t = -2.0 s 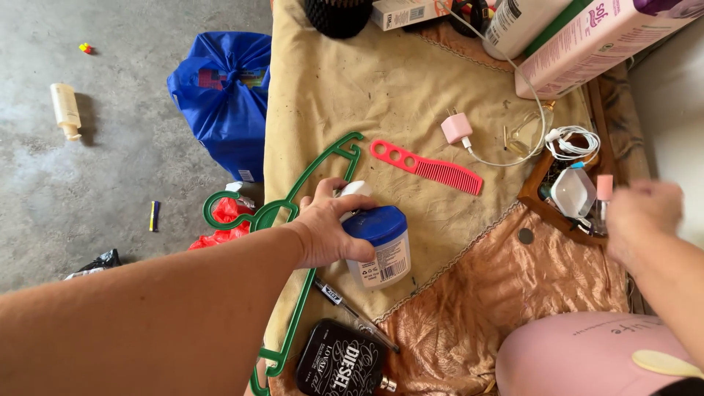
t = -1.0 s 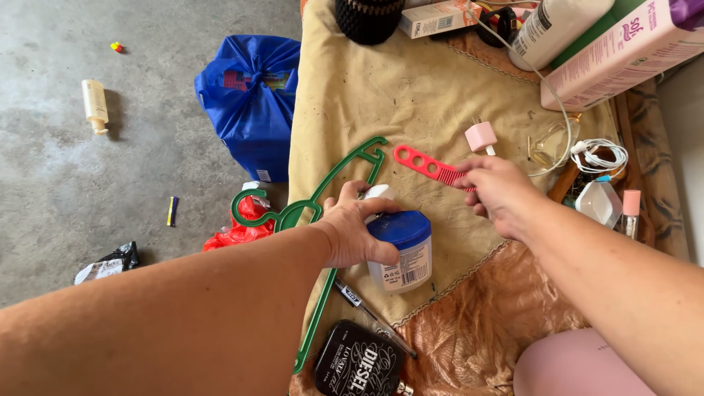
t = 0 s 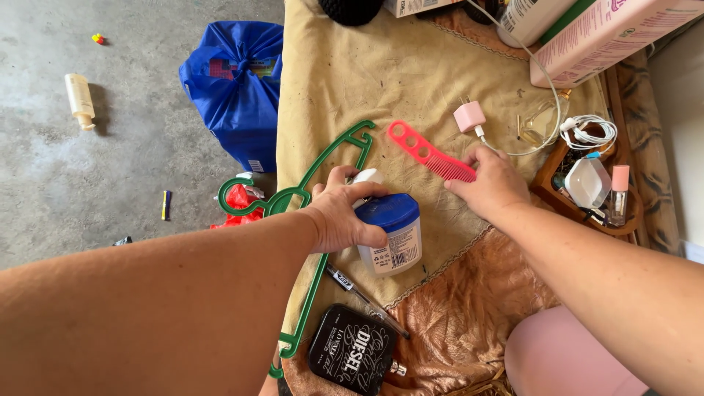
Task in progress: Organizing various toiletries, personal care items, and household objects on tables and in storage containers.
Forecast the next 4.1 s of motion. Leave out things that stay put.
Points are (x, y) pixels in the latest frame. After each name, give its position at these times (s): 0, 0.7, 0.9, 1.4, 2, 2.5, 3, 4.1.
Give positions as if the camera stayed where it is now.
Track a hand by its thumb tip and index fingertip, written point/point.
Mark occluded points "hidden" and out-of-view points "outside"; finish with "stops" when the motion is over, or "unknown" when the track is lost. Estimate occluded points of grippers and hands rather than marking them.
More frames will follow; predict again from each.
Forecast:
red plastic comb: (433, 157) (464, 147) (431, 139) (643, 190) (625, 182) stops
small coin: (537, 226) (537, 226) (537, 226) (537, 226) (537, 225) (535, 245) (456, 211) (458, 209)
right hand: (450, 183)/(467, 162) (482, 168)/(479, 166) (456, 157)/(450, 155) (637, 197)/(630, 185) (537, 212)/(546, 229) (526, 226)/(531, 238) (483, 190)/(472, 186) (613, 133)/(622, 134)

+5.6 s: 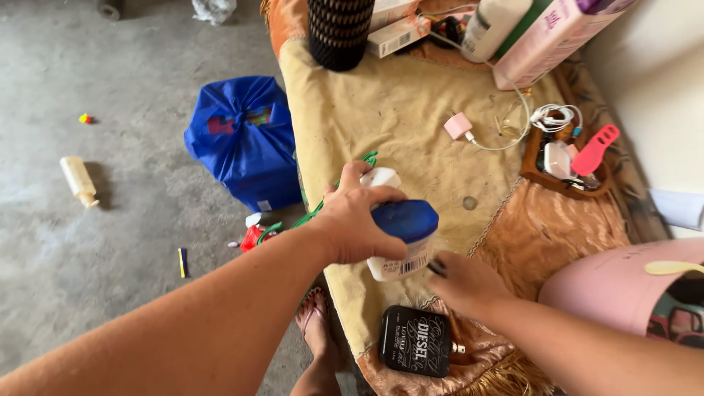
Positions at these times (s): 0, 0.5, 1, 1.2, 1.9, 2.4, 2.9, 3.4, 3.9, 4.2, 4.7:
jar with blue lid: (404, 238) (396, 280) (413, 322) (410, 325) (198, 343) (179, 331) (187, 324) (251, 282) (312, 239) (308, 225) (126, 107)
green clothes hanger: (306, 218) (359, 190) (362, 225) (354, 233) outside (127, 270) outside (148, 343) (214, 293) (204, 272) outside
small white bottle: (381, 179) (374, 216) (386, 252) (377, 258) (154, 289) (151, 286) (164, 276) (233, 224) (296, 185) (295, 165) (86, 17)
black and clear pen: (438, 270) (452, 315) (443, 320) (441, 319) (284, 270) (271, 274) (263, 265) (363, 207) (501, 235) (459, 206) (270, 124)
black Diesel perfume bottle: (416, 341) (418, 342) (419, 347) (419, 347) (292, 297) (266, 288) hidden hidden hidden hidden hidden
small coin: (470, 202) (470, 202) (470, 202) (470, 202) (470, 202) (470, 202) (470, 202) (470, 202) (485, 214) hidden hidden
left hand: (397, 256)/(402, 204) (386, 301)/(399, 241) (407, 352)/(409, 278) (405, 358)/(403, 283) (186, 373)/(196, 301) (170, 356)/(182, 301) (175, 346)/(195, 291) (239, 304)/(262, 250) (301, 255)/(320, 211) (296, 243)/(319, 195) (97, 133)/(147, 69)
right hand: (417, 286)/(436, 285) (436, 364)/(451, 326) (425, 363)/(449, 316) (424, 358)/(437, 334) (269, 287)/(290, 292) (255, 288)/(274, 290) (245, 280)/(261, 284) (348, 209)/(360, 218) (478, 212)/(500, 219) (439, 216)/(448, 217) (233, 103)/(228, 102)

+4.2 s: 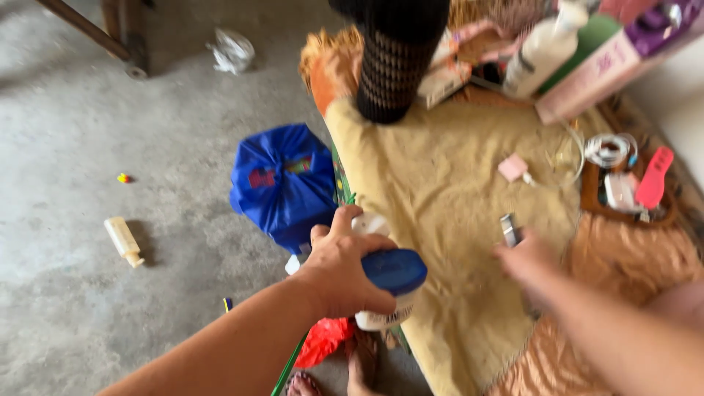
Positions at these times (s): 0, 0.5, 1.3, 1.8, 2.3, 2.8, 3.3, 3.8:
jar with blue lid: (392, 286) (238, 205) outside outside outside outside outside outside
green clothes hanger: (299, 346) (96, 299) outside outside outside outside outside outside
small white bottle: (371, 225) (195, 124) outside outside outside outside outside outside
black and clear pen: (512, 235) (337, 185) outside outside outside outside outside outside
left hand: (386, 308)/(394, 251) (219, 238)/(247, 163) outside outside outside outside outside outside
right hand: (495, 248)/(503, 247) (307, 172)/(301, 170) outside outside outside outside outside outside

